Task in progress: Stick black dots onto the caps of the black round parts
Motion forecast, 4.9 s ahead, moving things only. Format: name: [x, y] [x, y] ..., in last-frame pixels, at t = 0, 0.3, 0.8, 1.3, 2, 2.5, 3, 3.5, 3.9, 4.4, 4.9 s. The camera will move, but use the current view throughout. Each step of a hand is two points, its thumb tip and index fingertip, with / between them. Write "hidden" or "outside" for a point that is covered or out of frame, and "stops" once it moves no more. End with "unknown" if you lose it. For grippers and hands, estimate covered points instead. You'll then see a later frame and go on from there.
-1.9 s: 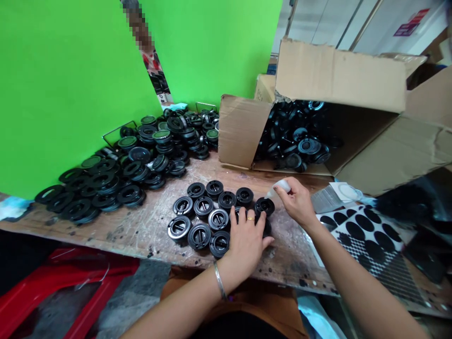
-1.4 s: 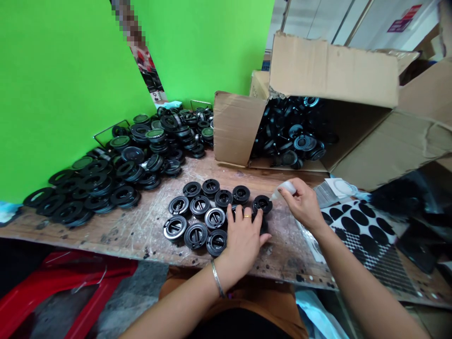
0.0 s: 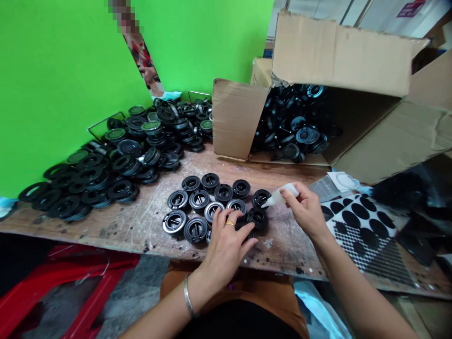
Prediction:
small white glue bottle: [281, 195] [275, 197] [281, 201] [278, 212] [263, 202] [269, 209] [271, 210] [254, 211] [251, 213] [267, 228] [251, 233]
left hand: [252, 237]/[255, 225] [252, 238]/[255, 225] [259, 242]/[256, 225] [260, 245]/[256, 225] [257, 251]/[253, 232] [255, 251]/[253, 232] [239, 254]/[235, 225] [245, 251]/[238, 216] [245, 250]/[237, 213] [245, 249]/[236, 214] [239, 246]/[235, 212]
right hand: [281, 190]/[282, 196] [274, 193]/[275, 197] [277, 201]/[280, 206] [273, 213]/[275, 216] [260, 202]/[261, 206] [265, 208]/[266, 212] [271, 204]/[272, 208] [250, 210]/[252, 213] [247, 213]/[248, 217] [262, 230]/[262, 231] [247, 234]/[246, 237]

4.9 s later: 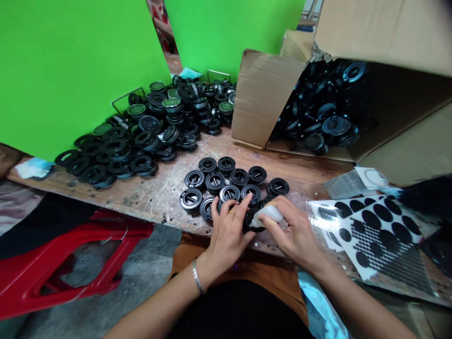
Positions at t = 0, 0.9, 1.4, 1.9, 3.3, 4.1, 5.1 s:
small white glue bottle: [268, 216] [284, 188] [261, 185] [257, 188] [272, 185] [267, 159] [276, 157]
left hand: [251, 228]/[251, 194] [245, 215]/[243, 202] [260, 221]/[256, 204] [263, 223]/[255, 205] [261, 222]/[254, 205] [259, 193]/[253, 183] [269, 193]/[257, 180]
right hand: [264, 216]/[263, 218] [289, 180]/[286, 186] [258, 181]/[261, 185] [253, 188]/[255, 190] [267, 185]/[269, 190] [267, 152]/[269, 158] [272, 154]/[274, 158]

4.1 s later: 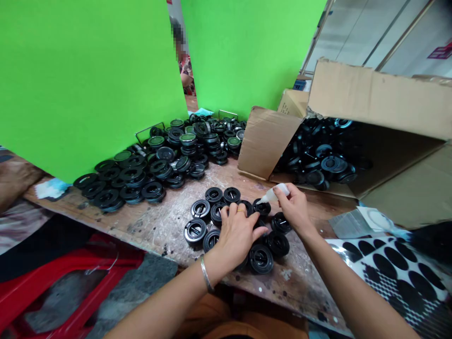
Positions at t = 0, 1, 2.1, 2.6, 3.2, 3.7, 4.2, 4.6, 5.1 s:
small white glue bottle: [274, 194] [282, 192] [278, 198] [265, 193] [254, 204] [248, 197] [252, 187] [253, 188] [267, 193]
left hand: [266, 229]/[260, 217] [276, 228]/[264, 214] [241, 233]/[235, 214] [247, 226]/[239, 210] [250, 230]/[239, 210] [256, 232]/[249, 218] [257, 233]/[248, 216] [257, 232]/[248, 216] [248, 236]/[241, 216]
right hand: [274, 187]/[275, 192] [279, 190]/[280, 193] [277, 192]/[278, 197] [262, 189]/[264, 193] [250, 202]/[253, 208] [244, 197]/[245, 201] [249, 185]/[251, 191] [249, 187]/[250, 191] [265, 188]/[267, 192]

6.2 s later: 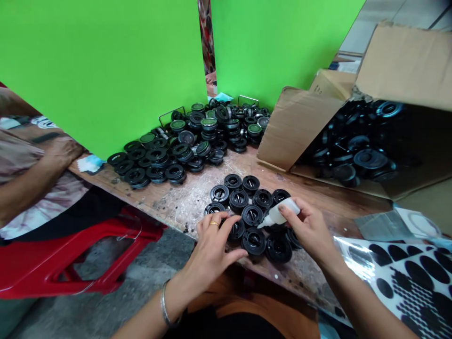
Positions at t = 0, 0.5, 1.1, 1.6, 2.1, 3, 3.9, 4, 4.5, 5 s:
small white glue bottle: [281, 213] [270, 217] [281, 226] [266, 234] [283, 228] [262, 210] [256, 194] [258, 192] [277, 203] [277, 202]
left hand: [240, 249]/[241, 219] [254, 257]/[248, 229] [256, 256]/[251, 230] [255, 256]/[251, 231] [256, 256]/[252, 230] [252, 253]/[248, 238] [267, 240]/[258, 220] stops
right hand: [279, 206]/[279, 211] [268, 213]/[270, 218] [277, 226]/[278, 229] [261, 235]/[262, 240] [279, 228]/[281, 235] [258, 209]/[261, 214] [251, 196]/[254, 199] [253, 193]/[257, 196] [271, 205]/[272, 209] [271, 202]/[274, 208]

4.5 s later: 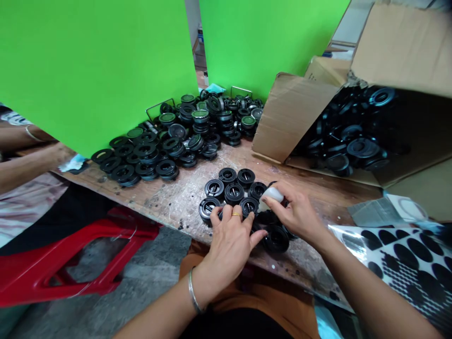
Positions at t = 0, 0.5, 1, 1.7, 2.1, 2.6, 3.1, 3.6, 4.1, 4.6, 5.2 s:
small white glue bottle: [272, 196] [272, 195] [255, 201] [234, 217] [232, 219] [241, 205] [246, 218] [243, 202] [230, 217] [230, 195] [218, 189]
left hand: [265, 232]/[255, 214] [266, 234]/[256, 215] [221, 243]/[216, 214] [234, 243]/[226, 215] [235, 240]/[226, 212] [236, 240]/[227, 213] [235, 239]/[226, 213] [236, 240]/[227, 212] [236, 241]/[226, 212] [206, 228]/[197, 199] [213, 226]/[200, 196]
right hand: [266, 198]/[268, 202] [266, 194]/[269, 200] [253, 195]/[255, 199] [230, 216]/[234, 219] [229, 221]/[230, 224] [238, 206]/[240, 208] [243, 218]/[245, 222] [240, 202]/[242, 206] [225, 219]/[229, 223] [229, 189]/[234, 192] [214, 187]/[218, 190]

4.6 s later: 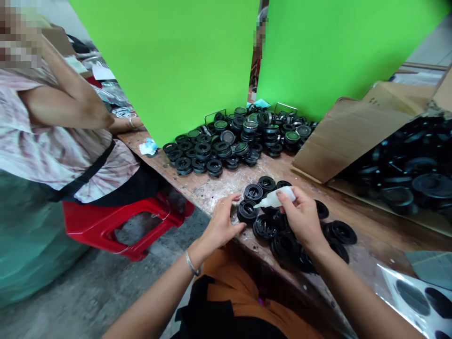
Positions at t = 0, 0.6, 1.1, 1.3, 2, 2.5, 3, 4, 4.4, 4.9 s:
small white glue bottle: [276, 198] [264, 190] [262, 205] [253, 198] [282, 181] [262, 182] [256, 177] [274, 180] [292, 169] [273, 167]
left hand: [242, 224]/[240, 195] [248, 224]/[242, 193] [249, 224]/[242, 195] [249, 224]/[243, 195] [235, 202]/[238, 183] [246, 202]/[252, 175] [246, 202]/[251, 173] [247, 201]/[251, 173] [248, 183]/[253, 167] [257, 187]/[270, 166]
right hand: [278, 191]/[278, 196] [261, 187]/[263, 191] [259, 202]/[261, 207] [251, 196]/[252, 201] [284, 173]/[284, 178] [260, 178]/[261, 181] [254, 175]/[257, 180] [272, 177]/[275, 183] [294, 159]/[294, 166] [272, 161]/[274, 167]

